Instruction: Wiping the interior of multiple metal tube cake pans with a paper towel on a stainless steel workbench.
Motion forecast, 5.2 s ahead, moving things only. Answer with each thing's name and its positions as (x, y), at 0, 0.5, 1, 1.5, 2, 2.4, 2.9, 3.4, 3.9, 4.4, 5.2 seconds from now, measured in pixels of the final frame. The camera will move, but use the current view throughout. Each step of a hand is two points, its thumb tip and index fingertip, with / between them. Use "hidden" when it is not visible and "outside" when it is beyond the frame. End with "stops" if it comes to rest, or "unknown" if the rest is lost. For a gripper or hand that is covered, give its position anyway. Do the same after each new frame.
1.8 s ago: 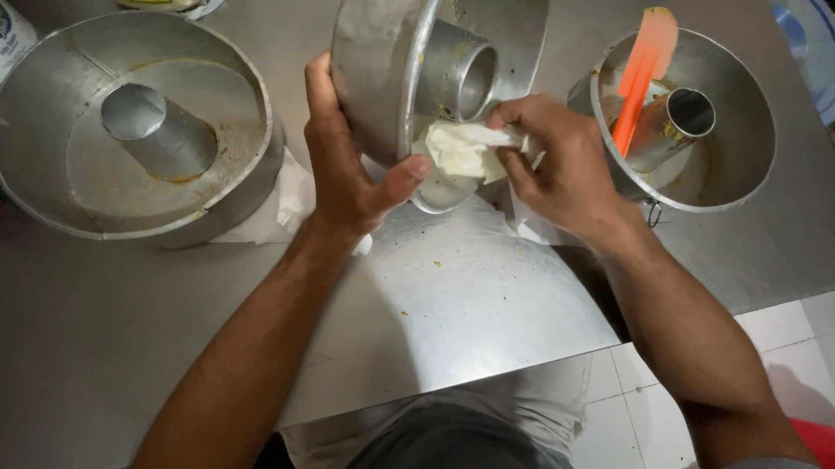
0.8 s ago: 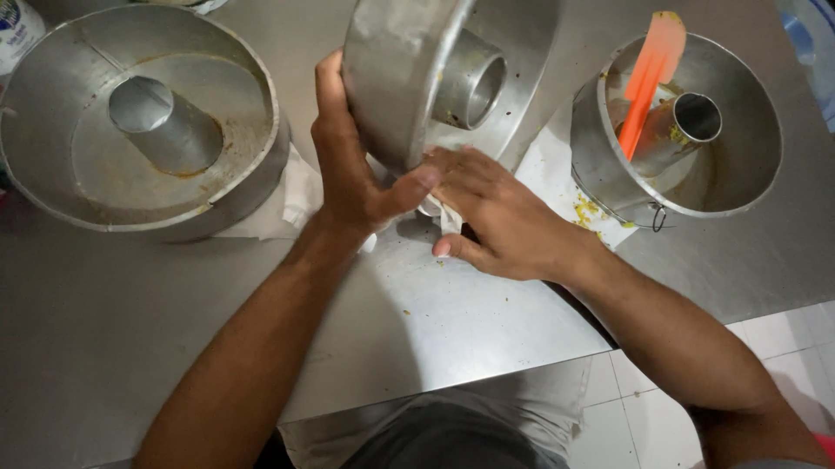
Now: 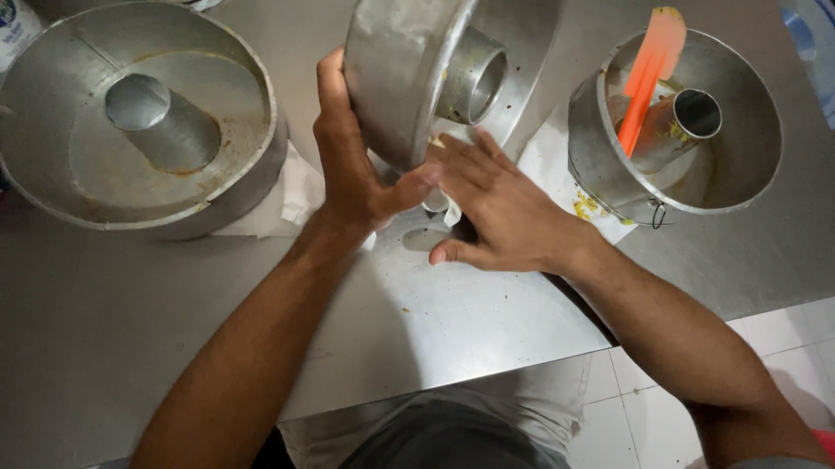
dented metal tube cake pan: (449, 76) (454, 74) (454, 79) (455, 70) (456, 72) (460, 72) (465, 73) (451, 67) (446, 66) (458, 48) (465, 59)
crumpled greasy paper towel: (450, 208) (458, 206) (468, 160) (442, 142) hidden hidden hidden (458, 152) (448, 141) (446, 147) (444, 157)
left hand: (439, 168)/(369, 57) (450, 170)/(375, 55) (451, 167)/(375, 63) (447, 172)/(373, 61) (459, 168)/(377, 60) (467, 166)/(381, 60) (467, 170)/(385, 60) (444, 158)/(369, 59) (445, 159)/(367, 54) (448, 173)/(366, 46) (439, 177)/(371, 57)
right hand: (430, 261)/(421, 163) (434, 256)/(422, 161) (443, 227)/(456, 131) (438, 235)/(437, 143) (444, 240)/(424, 179) (451, 233)/(410, 146) (426, 255)/(415, 145) (436, 212)/(442, 126) (434, 215)/(439, 118) (424, 246)/(411, 167) (427, 238)/(432, 146)

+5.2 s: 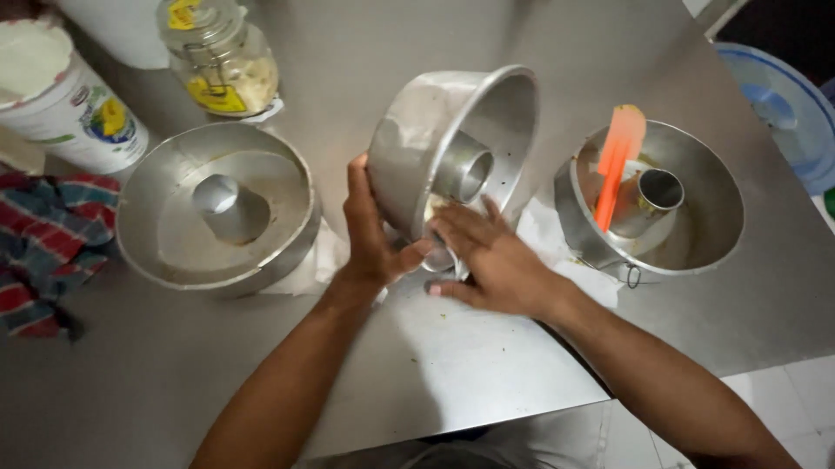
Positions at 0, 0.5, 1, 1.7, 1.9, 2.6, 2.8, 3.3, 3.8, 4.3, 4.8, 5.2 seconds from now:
dented metal tube cake pan: (454, 159) (454, 159) (463, 158) (469, 161) (470, 161) (472, 161) (474, 162) (474, 163) (463, 165) stops
crumpled greasy paper towel: (444, 228) (436, 237) (445, 255) hidden hidden hidden hidden (466, 275) (461, 273) hidden hidden hidden
left hand: (437, 246)/(384, 158) (429, 254)/(384, 162) (447, 256)/(398, 161) (452, 261)/(402, 162) (451, 262)/(401, 164) (454, 263)/(406, 164) (457, 264)/(408, 165) (456, 268)/(406, 166) stops
right hand: (431, 295)/(434, 220) (419, 308)/(422, 223) (422, 298)/(427, 212) (437, 287)/(449, 221) (432, 299)/(437, 223) (425, 300)/(422, 230) (424, 301)/(420, 237) (425, 311)/(418, 226) (421, 311)/(415, 238) (420, 291)/(431, 229) (423, 293)/(427, 224) (449, 281)/(456, 219)

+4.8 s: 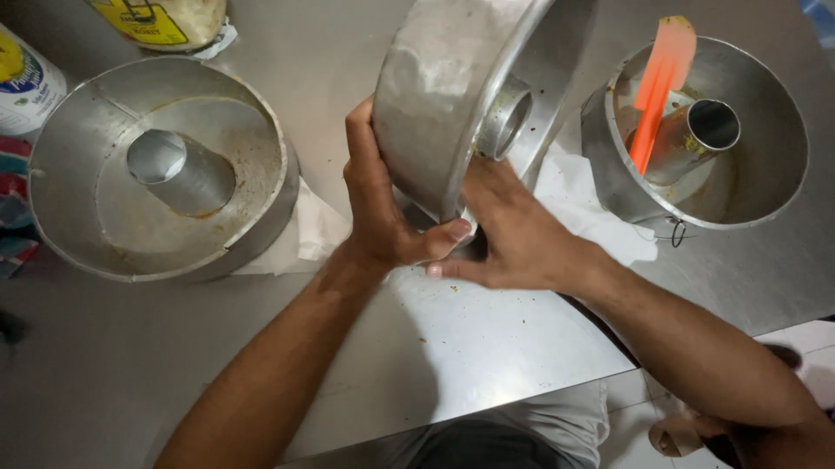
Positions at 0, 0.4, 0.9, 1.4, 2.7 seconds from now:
dented metal tube cake pan: (479, 100) (482, 105) (463, 87) (545, 61) (448, 53)
crumpled greasy paper towel: hidden hidden (473, 203) (550, 247) (557, 161)
left hand: (475, 232)/(396, 106) (474, 233)/(398, 105) (470, 232)/(366, 86) (513, 243)/(369, 48) (496, 203)/outside
right hand: (430, 268)/(432, 183) (458, 248)/(464, 175) (450, 237)/(452, 163) (528, 220)/(532, 210) (581, 113)/(584, 115)

